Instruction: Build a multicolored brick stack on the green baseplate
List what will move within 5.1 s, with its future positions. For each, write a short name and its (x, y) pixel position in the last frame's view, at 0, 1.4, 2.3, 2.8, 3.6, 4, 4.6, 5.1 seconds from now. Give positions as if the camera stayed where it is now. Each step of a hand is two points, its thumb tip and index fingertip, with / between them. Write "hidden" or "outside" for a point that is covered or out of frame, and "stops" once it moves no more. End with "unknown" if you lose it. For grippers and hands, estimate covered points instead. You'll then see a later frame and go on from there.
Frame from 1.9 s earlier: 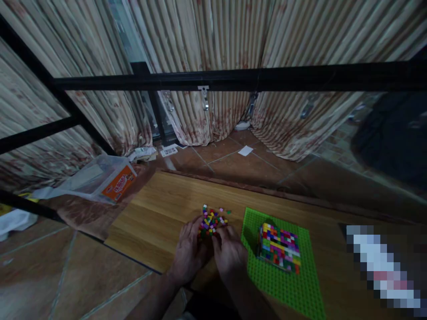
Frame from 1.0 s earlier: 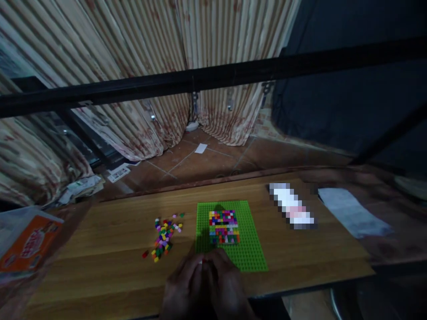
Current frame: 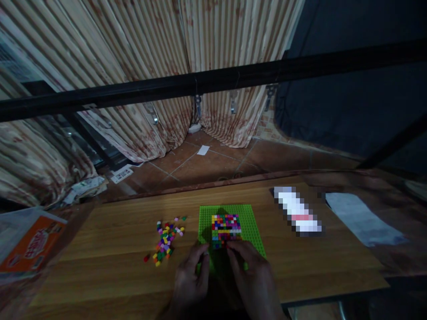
left hand: (206, 257)/(210, 246) (213, 266)/(216, 251) (213, 261)/(216, 253) (208, 260)/(213, 254) (208, 258)/(212, 245) stops
right hand: (233, 249)/(225, 246) (229, 254)/(221, 248) (230, 256)/(225, 248) (237, 254)/(230, 247) (227, 249)/(220, 246) (227, 250)/(220, 248) (227, 248)/(224, 248) (224, 242)/(229, 239)

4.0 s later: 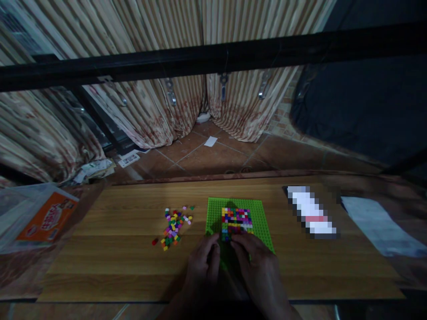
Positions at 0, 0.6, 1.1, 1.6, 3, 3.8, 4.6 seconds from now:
small white brick: hidden hidden hidden hidden (217, 252) (244, 242) hidden
right hand: (237, 243)/(229, 241) (238, 242)/(233, 241) (235, 235)/(239, 232) (235, 235)/(238, 237) (222, 256)/(213, 246) (247, 248)/(241, 242) (244, 241)/(234, 232)

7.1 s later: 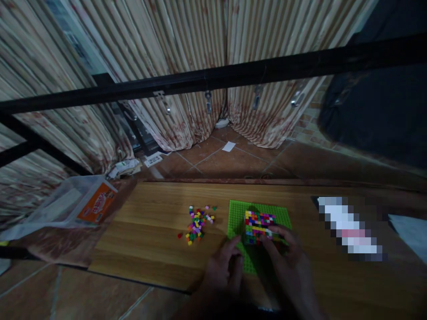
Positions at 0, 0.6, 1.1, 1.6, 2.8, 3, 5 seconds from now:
small red brick: (179, 236) (176, 227) (244, 273) (262, 271) (265, 237) (266, 237) hidden
left hand: (238, 259)/(238, 237) (178, 238)/(183, 236) (245, 266)/(245, 275) (258, 259)/(264, 280) (254, 253)/(266, 240) (252, 254)/(267, 239) (229, 233)/(230, 233)
right hand: (265, 235)/(268, 229) (280, 245)/(278, 239) (256, 284)/(247, 272) (267, 279)/(259, 266) (267, 239)/(268, 236) (268, 239)/(268, 236) unknown

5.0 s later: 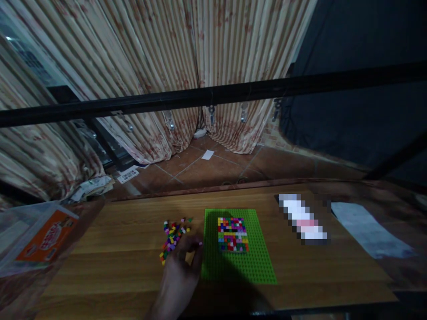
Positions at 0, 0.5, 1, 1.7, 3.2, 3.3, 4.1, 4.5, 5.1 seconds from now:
small pink brick: (200, 243) hidden hidden (242, 280) (233, 244) stops
left hand: (201, 246)/(203, 245) (231, 273)/(229, 268) (243, 296)/(240, 287) (233, 283)/(235, 278) (224, 270)/(232, 250) (225, 270)/(232, 250) (211, 260)/(217, 240) (187, 232)/(192, 227) (221, 261)/(224, 261)

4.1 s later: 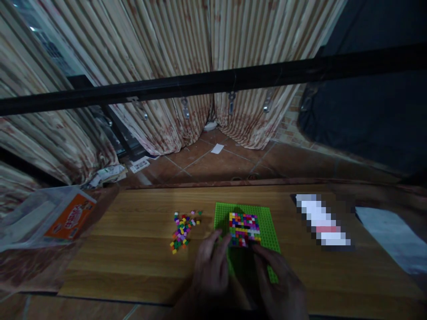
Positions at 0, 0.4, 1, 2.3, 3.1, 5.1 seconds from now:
small white brick: hidden hidden (232, 256) (245, 244) hidden (233, 268)
left hand: (220, 254)/(227, 235) (197, 225)/(202, 219) (232, 257)/(235, 257) (222, 251)/(224, 242) (228, 260)/(230, 240) unknown
right hand: (259, 259)/(253, 249) (261, 267)/(255, 257) (252, 271)/(244, 262) (252, 248)/(246, 243) (253, 254)/(248, 246) (239, 272)/(229, 269)

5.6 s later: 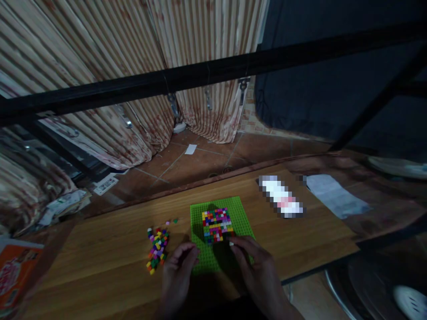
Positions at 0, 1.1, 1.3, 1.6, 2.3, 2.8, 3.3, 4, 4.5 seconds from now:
small white brick: (232, 244) (224, 230) (226, 231) (227, 230) (227, 229) (225, 227) stops
left hand: (201, 248)/(199, 248) (200, 253)/(201, 251) (201, 253)/(202, 252) (200, 254)/(202, 252) (202, 254)/(204, 252) (203, 257)/(207, 253) (201, 258)/(203, 247) (203, 260)/(204, 250) (202, 260)/(206, 251)
right hand: (236, 247)/(227, 242) (228, 237)/(223, 234) (228, 237)/(224, 233) (230, 236)/(227, 232) (228, 232)/(226, 230) (228, 232)/(226, 230) (216, 264)/(204, 256) (210, 263)/(202, 261) (212, 262)/(204, 261)

